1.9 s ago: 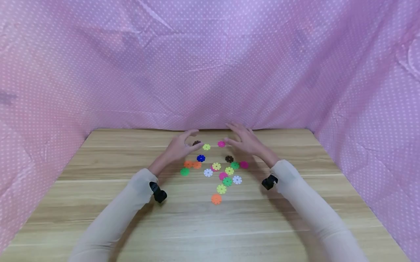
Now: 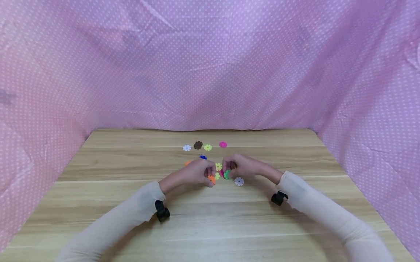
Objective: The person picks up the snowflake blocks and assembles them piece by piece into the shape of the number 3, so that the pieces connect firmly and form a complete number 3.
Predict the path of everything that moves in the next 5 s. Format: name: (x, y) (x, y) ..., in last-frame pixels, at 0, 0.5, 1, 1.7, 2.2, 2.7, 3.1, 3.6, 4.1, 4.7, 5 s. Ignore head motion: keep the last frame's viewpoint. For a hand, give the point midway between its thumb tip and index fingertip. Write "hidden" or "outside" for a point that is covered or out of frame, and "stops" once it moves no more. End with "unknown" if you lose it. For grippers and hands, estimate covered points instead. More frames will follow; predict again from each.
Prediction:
orange snowflake block: (211, 180) (207, 146) (208, 142) (208, 144) (208, 145) (208, 145) (208, 145) (209, 146) (210, 146) (206, 144) (204, 143)
green snowflake block: (227, 174) (221, 149) (218, 142) (217, 143) (216, 144) (215, 146) stops
left hand: (211, 184) (209, 149) (207, 142) (206, 142) (206, 144) (206, 145) (205, 145) (207, 145) (208, 146) (204, 144) (202, 143)
right hand: (225, 176) (220, 149) (219, 143) (217, 144) (217, 145) (216, 146) (216, 147) (217, 147) (216, 147) (222, 150) (230, 166)

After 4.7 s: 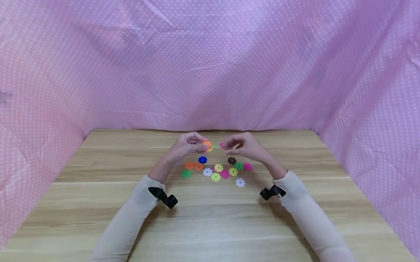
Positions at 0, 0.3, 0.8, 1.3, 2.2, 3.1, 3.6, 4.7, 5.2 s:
white snowflake block: (240, 183) (240, 183) (239, 182) (239, 181) (222, 140) (220, 140) stops
right hand: (223, 151) (232, 167) (236, 183) (237, 184) (222, 139) (220, 138) (220, 137) (219, 140) (219, 141)

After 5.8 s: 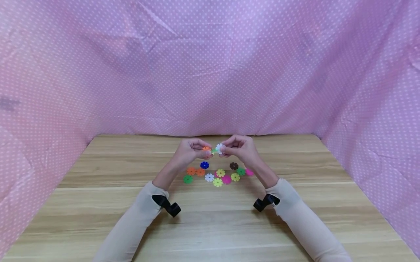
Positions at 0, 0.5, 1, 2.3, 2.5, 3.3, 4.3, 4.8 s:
orange snowflake block: (206, 149) (209, 162) (209, 165) stops
yellow snowflake block: (235, 177) (235, 177) (235, 177) (234, 177) (234, 177) (226, 154) stops
right hand: (221, 147) (218, 149) (217, 150) (232, 178) (233, 179) (226, 153) stops

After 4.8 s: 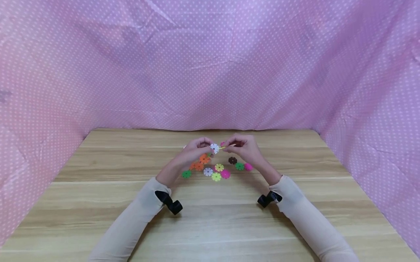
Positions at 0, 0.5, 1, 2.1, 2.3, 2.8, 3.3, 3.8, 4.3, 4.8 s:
orange snowflake block: (205, 159) (202, 160) (201, 161) (196, 154) stops
white snowflake block: (215, 148) (213, 148) (213, 149) (204, 141) (203, 142) (203, 142) (204, 142) stops
yellow snowflake block: (222, 148) (220, 148) (219, 150) (211, 140) (211, 140) (210, 140) (211, 141) (212, 142) (214, 144) (214, 145)
yellow snowflake block: (219, 167) (219, 167) (219, 167) (219, 167) (219, 167) (218, 168) (220, 167) (223, 151) (222, 143) (221, 144)
left hand: (213, 149) (212, 148) (212, 149) (203, 141) (203, 141) (201, 141) (202, 141) stops
right hand: (223, 148) (220, 149) (221, 150) (220, 159) (218, 164) (215, 170) (217, 169) (221, 149) (223, 141) (221, 142)

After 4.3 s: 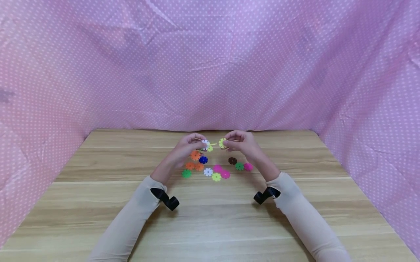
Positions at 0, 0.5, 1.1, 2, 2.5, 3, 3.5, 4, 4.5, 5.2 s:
white snowflake block: (206, 144) (206, 145) (206, 145) (204, 143) (204, 143) (204, 142) (204, 140) (203, 144) (199, 149) (199, 147)
yellow snowflake block: (222, 143) (221, 144) (220, 145) (218, 144) (218, 145) (218, 145) (218, 142) (217, 145) (211, 140) (210, 137)
left hand: (204, 143) (205, 143) (206, 142) (210, 145) (210, 144) (210, 143) (211, 140) (213, 143) (206, 139) (204, 138)
right hand: (223, 141) (221, 142) (219, 143) (219, 142) (219, 143) (219, 143) (220, 141) (217, 142) (219, 152) (223, 173)

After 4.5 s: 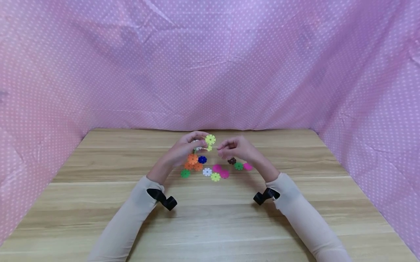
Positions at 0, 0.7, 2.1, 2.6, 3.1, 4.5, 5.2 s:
pink snowflake block: (224, 174) (224, 173) (220, 146) (220, 139) (218, 139) (214, 141) (215, 141)
right hand: (218, 152) (222, 173) (218, 147) (219, 139) (216, 141) (213, 143) (213, 143)

